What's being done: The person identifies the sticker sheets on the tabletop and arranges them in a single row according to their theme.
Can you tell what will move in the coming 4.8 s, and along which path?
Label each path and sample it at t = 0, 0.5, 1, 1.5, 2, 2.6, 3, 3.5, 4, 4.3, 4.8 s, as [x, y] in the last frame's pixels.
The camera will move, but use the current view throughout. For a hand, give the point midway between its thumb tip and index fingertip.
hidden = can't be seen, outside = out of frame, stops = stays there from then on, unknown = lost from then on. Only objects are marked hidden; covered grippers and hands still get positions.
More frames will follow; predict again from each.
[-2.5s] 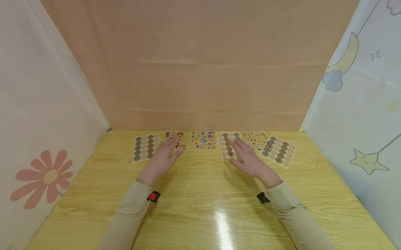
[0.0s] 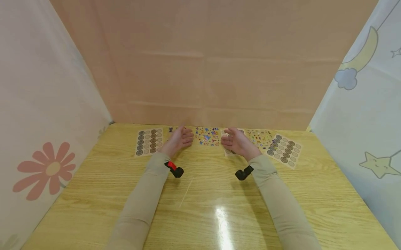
clear sticker sheet with blue and orange cartoon characters: [207, 136] [207, 136] [207, 136] [207, 136] [207, 137] [205, 135] [206, 135] [208, 137] [207, 135] [206, 135] [200, 147]
left hand: [190, 127] [191, 128] [193, 128] [195, 129] [193, 128] [194, 129] [196, 130] [197, 133] [198, 136] [198, 140] [188, 148]

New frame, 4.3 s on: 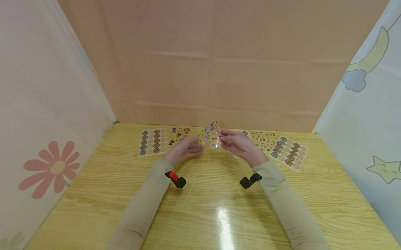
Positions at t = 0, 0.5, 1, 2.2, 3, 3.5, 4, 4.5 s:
clear sticker sheet with blue and orange cartoon characters: [209, 136] [203, 148] [188, 168] [149, 187] [145, 185] stops
left hand: [202, 141] [192, 149] [174, 167] [132, 183] [123, 179] [121, 180] [120, 176] [147, 163]
right hand: [223, 134] [221, 149] [210, 168] [171, 184] [166, 181] [166, 180] [167, 177] [185, 158]

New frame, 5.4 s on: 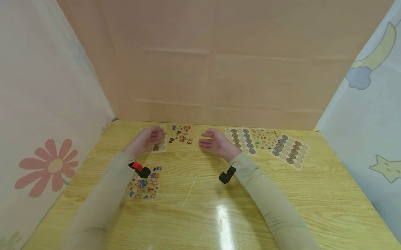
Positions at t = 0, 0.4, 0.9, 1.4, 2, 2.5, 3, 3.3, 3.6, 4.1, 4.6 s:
clear sticker sheet with cartoon puppies: [181, 134] [181, 134] [181, 134] [182, 134] [184, 136] [186, 138] [186, 139] [186, 139] [187, 138] [191, 141] [185, 158]
left hand: [162, 128] [165, 127] [168, 127] [170, 127] [173, 129] [174, 131] [174, 131] [174, 132] [175, 133] [181, 140] [172, 156]
right hand: [206, 134] [206, 131] [205, 130] [203, 131] [206, 132] [207, 132] [203, 135] [201, 138] [201, 138] [206, 143] [203, 157]

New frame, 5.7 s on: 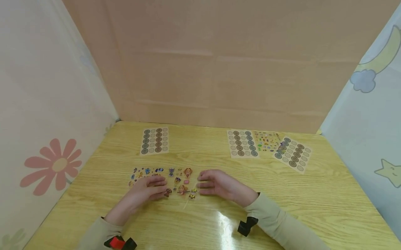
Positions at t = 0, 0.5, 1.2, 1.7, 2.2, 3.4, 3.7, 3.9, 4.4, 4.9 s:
clear sticker sheet with cartoon puppies: [180, 183] [178, 183] [174, 183] stops
left hand: [166, 184] [162, 184] [158, 183] [155, 183] [154, 183] [157, 182] [170, 181] [184, 179] [227, 168] [245, 149]
right hand: [202, 179] [201, 179] [198, 179] [198, 177] [200, 177] [200, 179] [208, 176] [219, 172] [253, 163] [285, 146]

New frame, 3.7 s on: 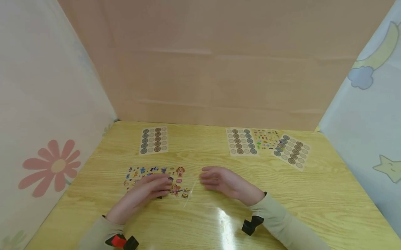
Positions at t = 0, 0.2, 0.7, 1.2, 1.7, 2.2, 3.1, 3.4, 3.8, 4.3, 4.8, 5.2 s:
clear sticker sheet with tiny colorful pictures: [266, 139] [266, 139] [266, 139] [266, 139] [266, 139] [266, 139] [266, 139] [266, 139] [266, 138] [266, 132] [266, 130] [265, 133]
left hand: [170, 180] [184, 178] [226, 166] [244, 147] [252, 140] [254, 132] [257, 134] [256, 134] [256, 135] [257, 136] [255, 135] [255, 142]
right hand: [208, 174] [219, 171] [252, 161] [284, 143] [289, 136] [292, 133] [292, 135] [293, 136] [287, 139] [289, 136] [289, 134] [286, 138]

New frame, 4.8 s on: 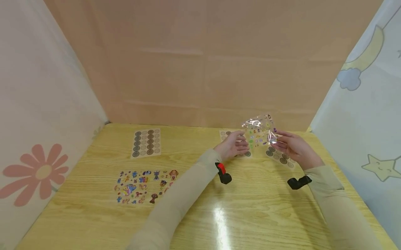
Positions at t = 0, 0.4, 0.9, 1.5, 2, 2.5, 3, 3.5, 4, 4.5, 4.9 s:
clear sticker sheet with tiny colorful pictures: [259, 131] [258, 134] [245, 146] [234, 159] [220, 181] [213, 193] [207, 192] [205, 186] stops
left hand: [249, 136] [248, 144] [238, 154] [223, 165] [208, 187] [199, 195] [192, 193] [190, 190] [189, 189] stops
right hand: [281, 135] [279, 139] [268, 150] [254, 164] [243, 179] [235, 186] [230, 186] [227, 182] stops

